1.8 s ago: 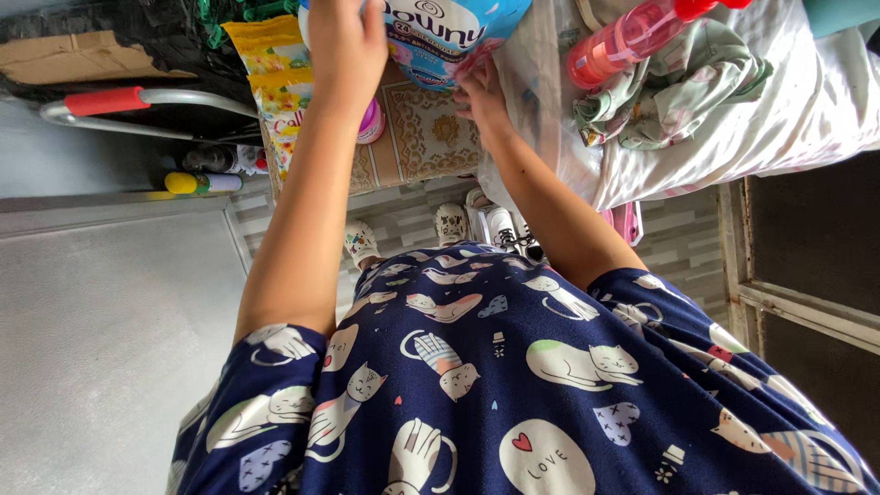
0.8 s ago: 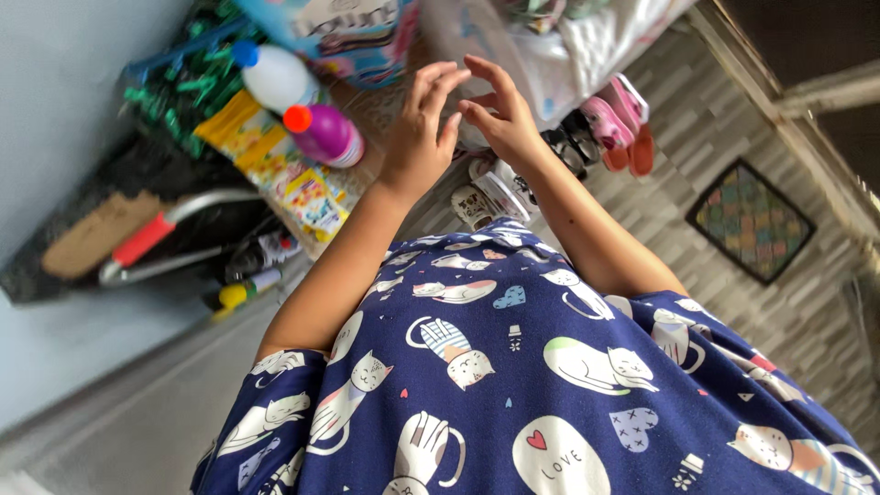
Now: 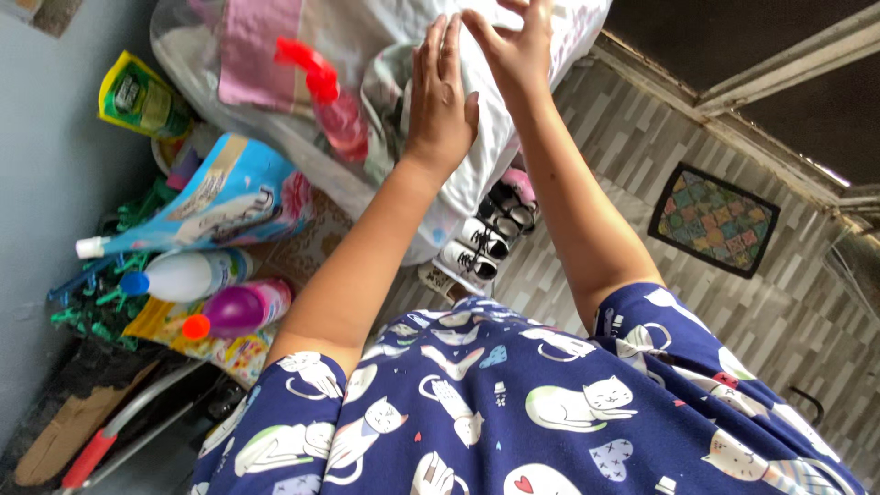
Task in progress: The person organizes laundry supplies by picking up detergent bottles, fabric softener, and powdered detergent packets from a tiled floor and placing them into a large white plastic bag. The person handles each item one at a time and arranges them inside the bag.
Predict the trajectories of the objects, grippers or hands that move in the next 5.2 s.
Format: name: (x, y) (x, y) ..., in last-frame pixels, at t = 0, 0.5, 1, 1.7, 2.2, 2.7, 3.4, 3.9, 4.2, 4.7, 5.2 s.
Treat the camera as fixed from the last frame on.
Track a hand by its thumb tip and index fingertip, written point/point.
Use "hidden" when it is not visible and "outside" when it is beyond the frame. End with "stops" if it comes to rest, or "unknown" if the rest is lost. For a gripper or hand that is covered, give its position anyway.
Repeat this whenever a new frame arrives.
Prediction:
mint green FABCON bottle: hidden hidden outside (549, 117) (483, 230) (426, 281) (410, 294) (424, 285) (432, 294) (442, 289) (454, 292)
pale green patterned cloth: (389, 107) (389, 107) (389, 107) (389, 107) (389, 107) (389, 107) (527, 134) (580, 218) (468, 274) (490, 283) (466, 246)
left hand: (475, 92)/(451, 16) (465, 99)/(430, 0) (465, 101)/(425, 5) (490, 195)/(453, 130) (496, 297)/(427, 239) (478, 335)/(422, 308) (459, 344)/(391, 318) (464, 343)/(404, 301) (479, 357)/(420, 307) (480, 348)/(412, 303) (481, 347)/(418, 306)

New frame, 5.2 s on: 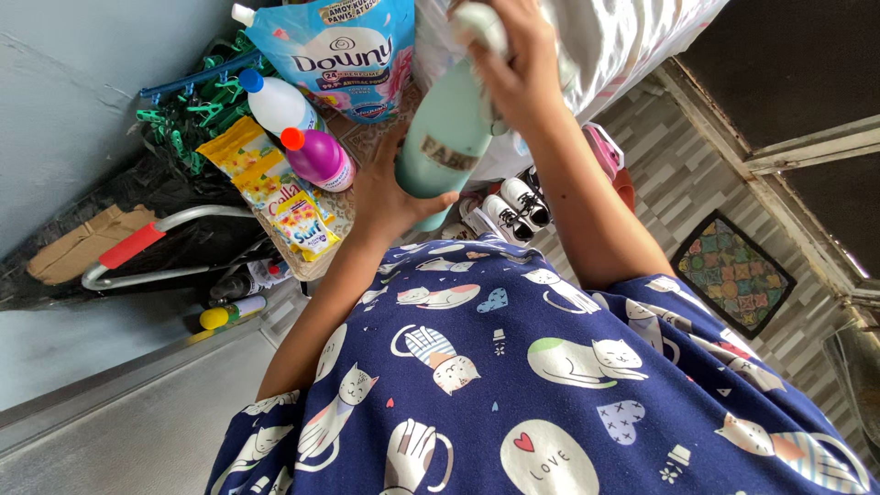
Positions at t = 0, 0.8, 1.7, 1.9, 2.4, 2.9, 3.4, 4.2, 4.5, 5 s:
mint green FABCON bottle: (447, 135) (425, 96) (383, 109) (381, 109) (381, 109) (403, 125) (467, 164) (523, 161) (489, 150) (447, 161)
pale green patterned cloth: (484, 39) (487, 147) (511, 37) (518, 8) outside stops
left hand: (455, 196)/(408, 125) (461, 155)/(391, 83) (423, 158)/(349, 105) (420, 159)/(347, 104) (418, 159)/(346, 108) (427, 184)/(363, 126) (465, 235)/(430, 162) (541, 229)/(503, 159) (526, 212)/(464, 156) (491, 211)/(413, 175)
right hand: (472, 46)/(472, 21) (462, 116)/(439, 115) unknown

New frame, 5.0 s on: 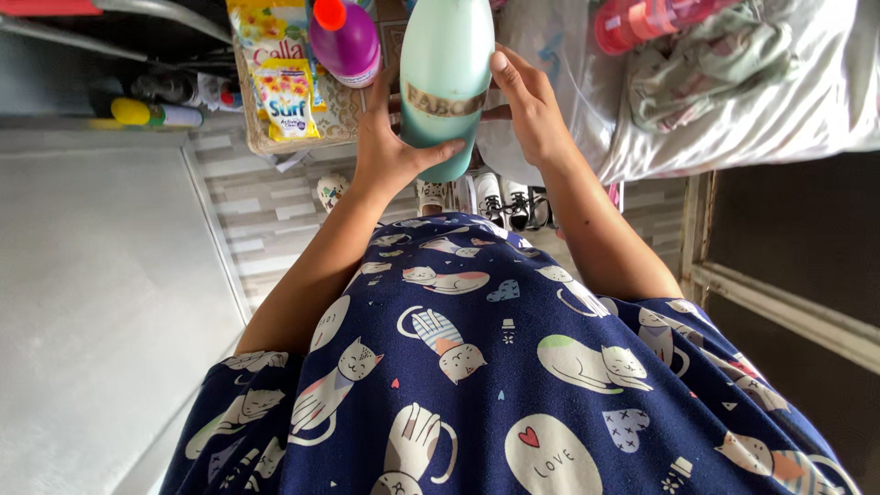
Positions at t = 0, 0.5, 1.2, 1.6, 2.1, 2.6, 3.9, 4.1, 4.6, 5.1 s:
mint green FABCON bottle: (445, 80) (453, 21) outside outside outside outside stops
pale green patterned cloth: (708, 71) (708, 71) (708, 71) (708, 71) (708, 71) (708, 71) outside (687, 29) (434, 49) (230, 42)
left hand: (463, 142)/(409, 57) (475, 88)/(411, 17) (499, 42)/outside (495, 36)/outside (498, 21)/outside (483, 36)/outside (609, 74)/(632, 28) (562, 70)/(556, 51) (391, 71)/(363, 25) (234, 63)/(232, 24)
right hand: (501, 54)/(476, 37) (501, 17)/outside outside outside outside (537, 6)/outside (668, 71)/(690, 33) (636, 63)/(663, 7) (488, 68)/(468, 49) (372, 109)/(354, 91)

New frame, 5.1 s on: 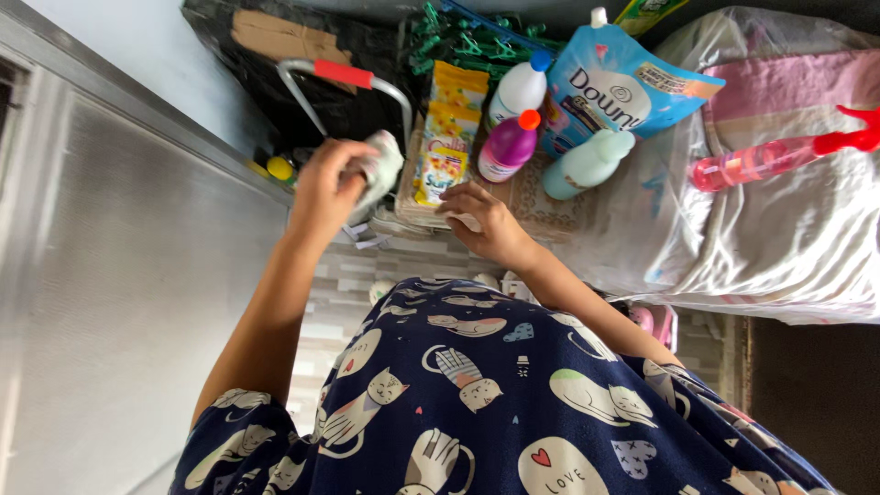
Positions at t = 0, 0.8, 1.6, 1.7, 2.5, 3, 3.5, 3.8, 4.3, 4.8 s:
pale green patterned cloth: (374, 170) (373, 187) (498, 156) (491, 161) (323, 21) (318, 15) (327, 13) (368, 36) stops
left hand: (359, 175)/(370, 151) (360, 169)/(367, 180) (484, 181)/(460, 136) (480, 177)/(464, 148) (315, 16)/outside (327, 43)/(330, 6) (372, 56)/outside (470, 83)/(485, 38) (578, 166)/(605, 101) (586, 154)/(588, 89)
right hand: (451, 224)/(441, 210) (387, 202)/(398, 196) (481, 148)/(480, 139) (487, 129)/(483, 120) (347, 87)/(363, 48) (330, 97)/(345, 29) (377, 106)/(395, 45) (476, 133)/(506, 83) (584, 170)/(631, 139) (580, 146)/(637, 113)

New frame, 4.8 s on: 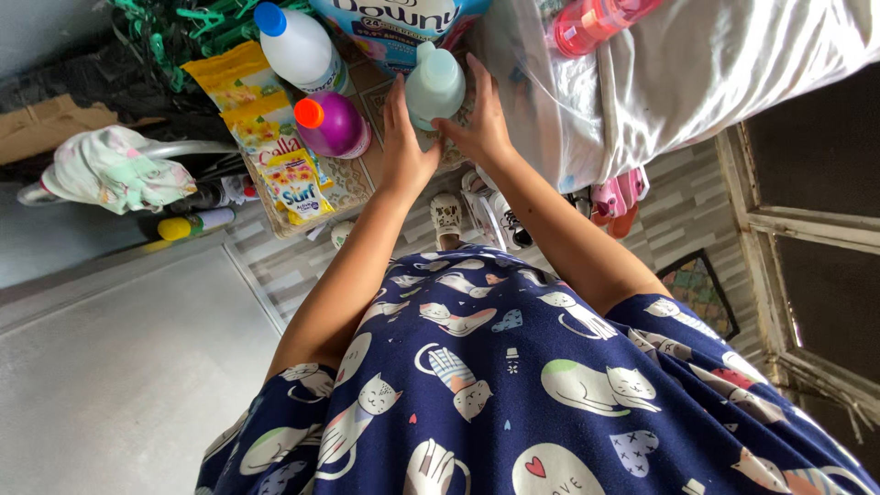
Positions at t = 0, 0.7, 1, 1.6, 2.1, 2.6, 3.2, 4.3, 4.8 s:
mint green FABCON bottle: (435, 88) (434, 90) (448, 103) (535, 109) (689, 92) outside outside outside outside
left hand: (444, 134)/(398, 76) (431, 126)/(403, 78) (443, 137)/(423, 83) (522, 162)/(514, 99) (654, 144)/(681, 57) (790, 22)/outside outside outside outside
right hand: (436, 126)/(474, 58) (424, 127)/(457, 58) (440, 137)/(472, 65) (505, 163)/(577, 78) (637, 128)/(739, 71) outside outside outside outside

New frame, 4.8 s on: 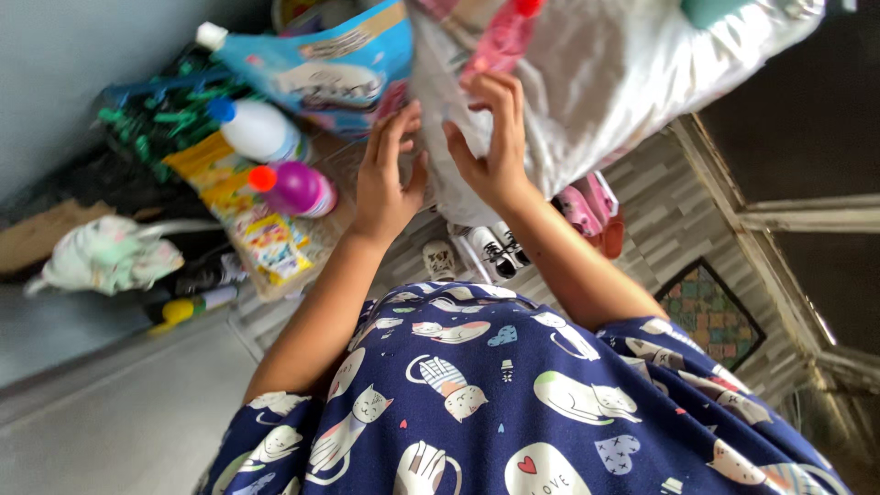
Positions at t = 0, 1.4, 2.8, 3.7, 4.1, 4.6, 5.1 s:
blue Downy fabric softener pouch: (330, 71) (290, 117) (436, 94) outside outside outside hidden
left hand: (425, 155)/(415, 104) (327, 196)/(282, 156) (404, 173)/(405, 126) (555, 6)/outside outside outside outside
right hand: (456, 124)/(475, 81) (350, 148)/(346, 139) (526, 153)/(528, 142) outside outside outside unknown

